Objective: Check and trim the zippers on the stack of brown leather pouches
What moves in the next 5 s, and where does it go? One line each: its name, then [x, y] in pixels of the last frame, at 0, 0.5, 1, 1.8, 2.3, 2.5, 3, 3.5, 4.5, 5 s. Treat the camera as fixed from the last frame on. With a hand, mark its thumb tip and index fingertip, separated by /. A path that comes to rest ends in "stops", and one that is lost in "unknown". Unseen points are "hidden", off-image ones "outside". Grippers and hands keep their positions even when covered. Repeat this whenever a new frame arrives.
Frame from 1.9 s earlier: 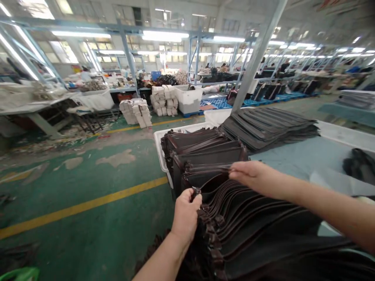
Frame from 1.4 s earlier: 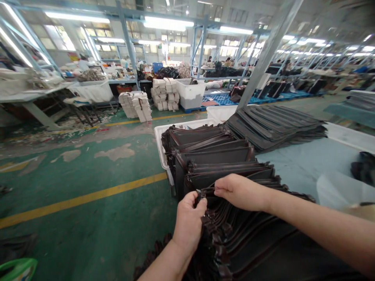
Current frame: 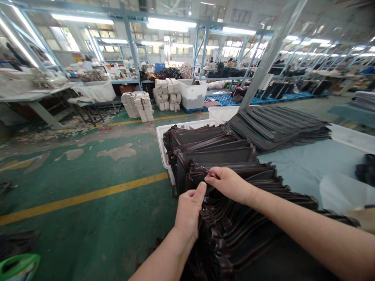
small metal thread snips: [207, 172] [200, 166] [200, 175] [207, 179] [208, 187] [208, 191] stops
left hand: [205, 186]/[208, 197] [208, 194]/[207, 199] [204, 188]/[206, 198] [193, 190]/[194, 194] [204, 187]/[206, 195] [206, 185]/[204, 192] [198, 180]/[203, 188] [203, 189]/[204, 189] [206, 201]/[205, 196] [208, 203]/[207, 200]
right hand: [206, 178]/[212, 183] [204, 169]/[205, 173] [201, 180]/[205, 178] [202, 185]/[201, 190] [205, 191]/[208, 199] [209, 195]/[206, 203] [215, 199]/[205, 206] [214, 198]/[204, 202] [212, 197]/[209, 203] [209, 194]/[213, 202]

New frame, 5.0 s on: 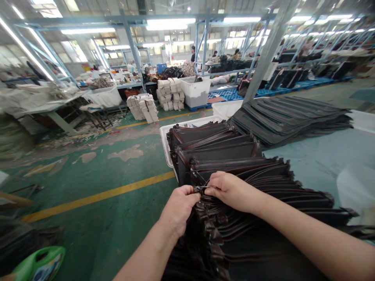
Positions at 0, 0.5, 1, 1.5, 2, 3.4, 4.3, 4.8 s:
small metal thread snips: [203, 187] [205, 186] [205, 187] [206, 175] [200, 181] [203, 174] stops
brown leather zipper pouch: [240, 183] [239, 183] [239, 182] [236, 176] hidden hidden hidden hidden
left hand: [203, 198]/[203, 196] [204, 198]/[202, 195] [203, 198]/[203, 196] [197, 180]/[202, 184] [199, 176]/[200, 181] [193, 179]/[190, 189] [199, 179]/[200, 187] [201, 172]/[200, 176]
right hand: [205, 190]/[210, 198] [208, 190]/[214, 197] [207, 191]/[214, 198] [205, 179]/[208, 188] [206, 191]/[199, 193] [208, 174]/[203, 174] [206, 178]/[204, 183] [209, 181]/[198, 182]

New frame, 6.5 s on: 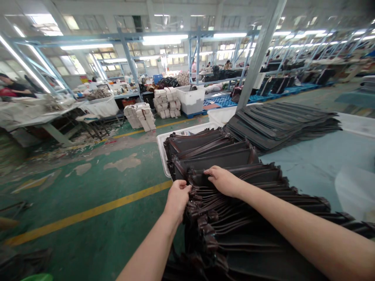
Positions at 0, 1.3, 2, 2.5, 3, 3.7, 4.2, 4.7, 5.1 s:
small metal thread snips: [206, 174] [204, 183] [205, 186] [204, 184] [208, 173] [204, 182] [198, 173] [201, 166] [204, 168]
left hand: [192, 185]/[191, 183] [204, 179]/[202, 185] [197, 175]/[199, 182] [196, 181]/[198, 185] unknown
right hand: [210, 178]/[204, 175] [205, 186]/[205, 191] [209, 189]/[208, 194] [209, 189]/[207, 194] [207, 180]/[204, 180] [209, 184]/[215, 190] [200, 178]/[206, 185] [204, 172]/[208, 179] [203, 167]/[208, 172]

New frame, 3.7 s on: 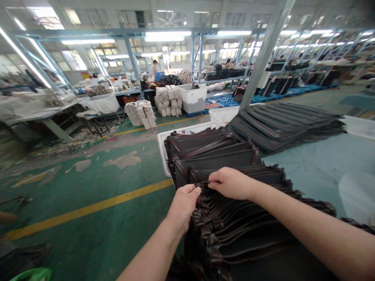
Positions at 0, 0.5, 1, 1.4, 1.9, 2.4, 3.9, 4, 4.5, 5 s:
small metal thread snips: [206, 183] [199, 173] [202, 167] [205, 168] [203, 170] [205, 175] [208, 177] [210, 176] [218, 161] [211, 170]
left hand: [204, 189]/[205, 194] [205, 189]/[204, 196] [202, 176]/[202, 189] [205, 185]/[205, 194] [192, 178]/[194, 181] [194, 182]/[198, 183] [204, 176]/[206, 185] [205, 175]/[206, 184] [210, 180]/[209, 186] [204, 182]/[208, 190]
right hand: [210, 185]/[216, 192] [201, 179]/[207, 187] [206, 173]/[210, 180] [204, 167]/[209, 172] [207, 171]/[205, 174] [206, 179]/[200, 177] [208, 178]/[206, 183] [208, 179]/[206, 184] [214, 166]/[214, 171] [212, 175]/[217, 182]

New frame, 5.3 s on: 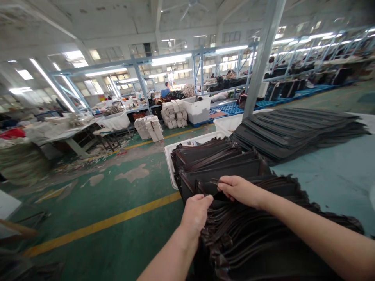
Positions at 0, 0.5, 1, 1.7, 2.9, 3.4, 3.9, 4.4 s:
small metal thread snips: [217, 182] [216, 193] [216, 193] [216, 194] [217, 165] [206, 181] [210, 182] [212, 185]
brown leather zipper pouch: [247, 197] [246, 197] [246, 196] [246, 196] [243, 190] hidden hidden hidden
left hand: [214, 195]/[216, 201] [217, 199]/[217, 199] [217, 200]/[218, 201] [217, 201]/[218, 206] [217, 204]/[218, 212] [195, 190]/[199, 192] [203, 193]/[206, 193] unknown
right hand: [217, 187]/[222, 194] [220, 195]/[226, 202] [222, 197]/[227, 202] [221, 197]/[227, 203] [211, 170]/[213, 177] [207, 182]/[209, 187] [209, 186]/[206, 190] [214, 192]/[210, 190]

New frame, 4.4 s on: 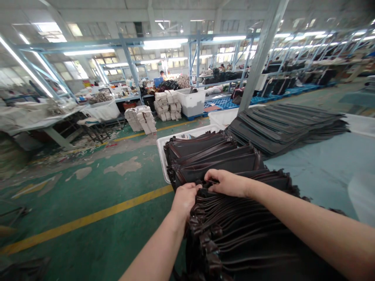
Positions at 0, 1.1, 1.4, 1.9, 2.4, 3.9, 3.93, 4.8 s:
small metal thread snips: [209, 182] [210, 168] [209, 183] stops
right hand: [211, 190]/[206, 187] [210, 172]/[213, 177] [213, 186]/[219, 192] [210, 187]/[216, 192] [209, 188]/[215, 193] [211, 182]/[217, 188] stops

